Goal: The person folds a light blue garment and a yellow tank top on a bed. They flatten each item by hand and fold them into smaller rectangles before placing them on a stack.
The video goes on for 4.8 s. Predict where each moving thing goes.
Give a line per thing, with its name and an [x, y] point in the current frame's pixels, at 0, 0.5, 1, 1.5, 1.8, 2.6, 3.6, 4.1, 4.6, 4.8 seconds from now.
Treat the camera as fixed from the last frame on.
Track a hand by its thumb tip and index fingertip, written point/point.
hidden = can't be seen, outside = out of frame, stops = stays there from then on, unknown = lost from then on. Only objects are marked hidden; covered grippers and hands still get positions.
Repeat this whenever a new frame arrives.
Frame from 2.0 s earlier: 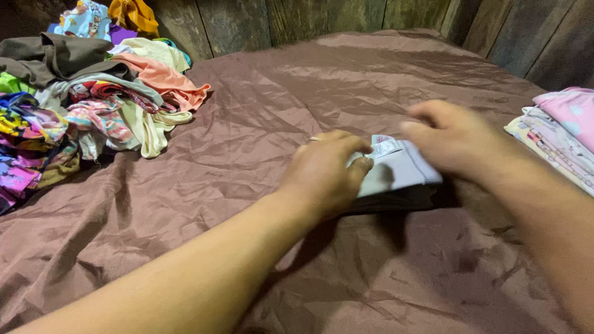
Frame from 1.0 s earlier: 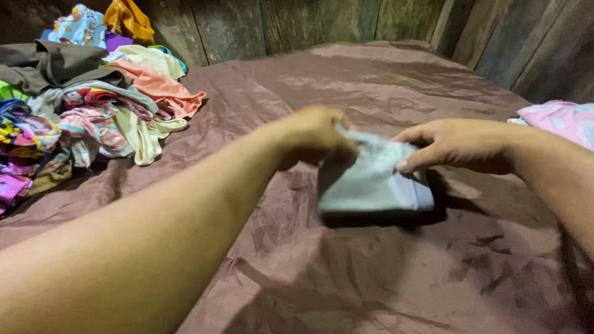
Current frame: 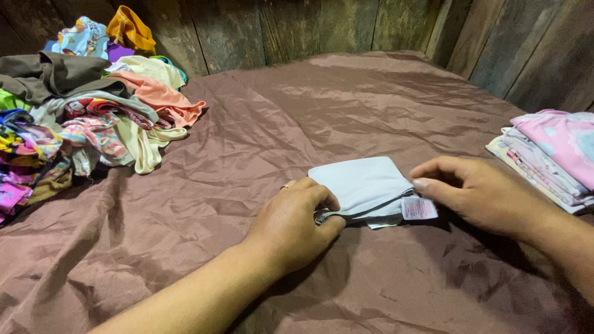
light blue garment: [364, 190] [362, 192] [362, 189] [364, 190] [364, 186] [348, 194] [359, 199] [359, 192] [365, 194] [366, 194]
left hand: [339, 226]/[331, 213] [338, 228]/[330, 214] [402, 230]/[388, 223] [418, 232]/[379, 190] [380, 221]/[371, 189] [371, 208]/[341, 164] [351, 190]/[342, 165] [346, 194]/[325, 166] [348, 195]/[329, 171] [346, 192]/[332, 169]
right hand: [419, 185]/[414, 184] [407, 197]/[412, 200] [399, 197]/[407, 184] [390, 198]/[403, 174] [387, 185]/[398, 157] [355, 225]/[346, 165] [363, 186]/[362, 165] [383, 169]/[387, 154] [401, 175]/[404, 174] [395, 186]/[405, 182]

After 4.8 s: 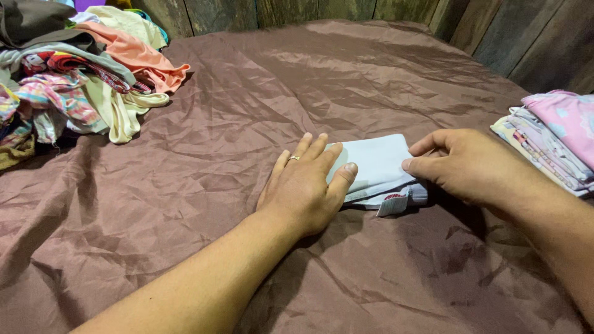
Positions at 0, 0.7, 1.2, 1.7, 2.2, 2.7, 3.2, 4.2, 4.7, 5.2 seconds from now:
light blue garment: [371, 171] [376, 171] [366, 174] [381, 177] [376, 182] [378, 181] [397, 170] outside outside outside
left hand: [352, 168]/[335, 142] [355, 177]/[343, 153] [369, 189]/[353, 147] [368, 186]/[352, 153] [357, 189]/[341, 156] [366, 196]/[341, 156] [367, 198]/[342, 157] outside outside [442, 138]/[418, 107]
right hand: [404, 163]/[413, 160] [430, 169]/[423, 164] [373, 171]/[365, 146] [400, 168]/[403, 139] [389, 147]/[383, 134] [387, 168]/[396, 164] [405, 163]/[395, 136] outside outside [587, 101]/outside

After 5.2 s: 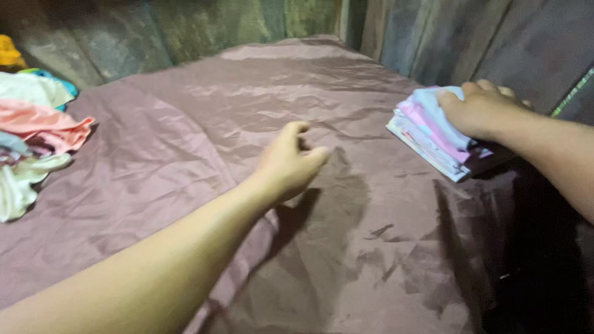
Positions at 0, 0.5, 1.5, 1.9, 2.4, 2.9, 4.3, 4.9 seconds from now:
light blue garment: [441, 107] [390, 116] stops
pale yellow tank top: [20, 184] [20, 184] [20, 184] [15, 175] [73, 70] [235, 174] [248, 177] [240, 180]
left hand: [323, 153]/[303, 126] [195, 216]/[185, 199] outside [12, 214]/outside [12, 114]/[40, 125] [101, 177]/[96, 175] [142, 225]/[108, 191] [85, 203]/[98, 201]
right hand: [448, 92]/[470, 88] [293, 116]/[307, 107] [239, 185]/[253, 158] [238, 190]/[253, 162] [233, 190]/[249, 159] [263, 177]/[262, 168] [291, 179]/[312, 150] [317, 186]/[319, 184]

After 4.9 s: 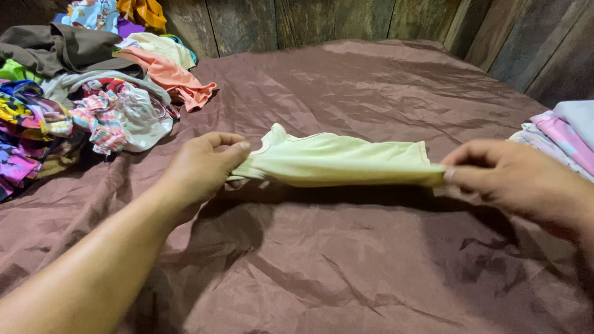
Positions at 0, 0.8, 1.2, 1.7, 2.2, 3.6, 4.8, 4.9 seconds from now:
pale yellow tank top: [339, 162] [337, 171] [339, 145] [335, 175] [338, 155] [351, 164] [349, 168] [346, 168]
left hand: [248, 145]/[249, 148] [266, 169]/[249, 141] [233, 123]/[233, 149] [279, 153]/[274, 137] [290, 129]/[289, 123] [298, 205]/[294, 190] [282, 138]/[274, 135] [281, 136]/[274, 134]
right hand: [448, 177]/[446, 177] [411, 172]/[422, 159] [451, 111]/[437, 123] [410, 165]/[407, 158] [413, 136]/[415, 138] [469, 214]/[464, 204] [390, 116]/[393, 113] [396, 106]/[399, 107]

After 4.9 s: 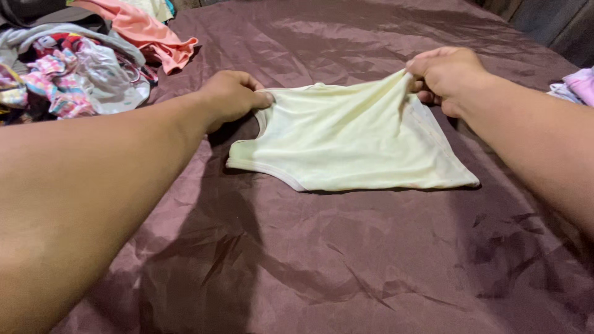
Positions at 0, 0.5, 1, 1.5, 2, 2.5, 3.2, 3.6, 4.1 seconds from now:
pale yellow tank top: [348, 139] [348, 134] [350, 133] [366, 135] [343, 133] [351, 133] [368, 137] [354, 140] [366, 134]
left hand: [273, 102]/[265, 99] [266, 95]/[260, 90] [327, 123]/[305, 99] [345, 131]/[323, 95] [297, 128]/[271, 98] [280, 131]/[267, 106] [366, 100]/[357, 107] [376, 107]/[371, 125] [314, 88]/[338, 96]
right hand: [409, 64]/[413, 65] [421, 63]/[432, 59] [369, 122]/[376, 97] [395, 110]/[408, 85] [386, 117]/[400, 92] [430, 116]/[434, 93] [415, 113]/[419, 115] [397, 127]/[384, 125] [451, 94]/[423, 99]

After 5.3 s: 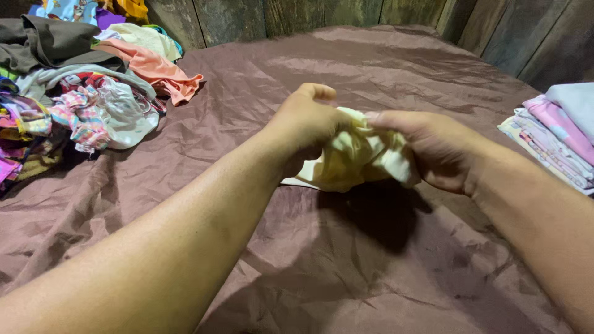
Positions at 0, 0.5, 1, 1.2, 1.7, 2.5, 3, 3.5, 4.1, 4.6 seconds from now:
pale yellow tank top: [357, 153] [370, 147] [388, 146] [387, 150] [350, 131] [338, 141] [317, 141] [331, 147] [325, 167] [327, 169]
left hand: [346, 124]/[335, 103] [327, 123]/[343, 127] [376, 160]/[370, 179] [349, 107]/[369, 121] [336, 53]/[370, 87] [276, 70]/[307, 86] [296, 78]/[331, 97] [250, 127]/[270, 127] [278, 190]/[256, 176] [281, 201]/[269, 192]
right hand: [369, 120]/[360, 135] [404, 90]/[372, 109] [432, 69]/[395, 96] [413, 102]/[391, 118] [383, 124]/[349, 112] [425, 112]/[371, 142] [346, 125]/[325, 112] [446, 64]/[438, 64] [360, 181]/[370, 168] [402, 122]/[390, 127]

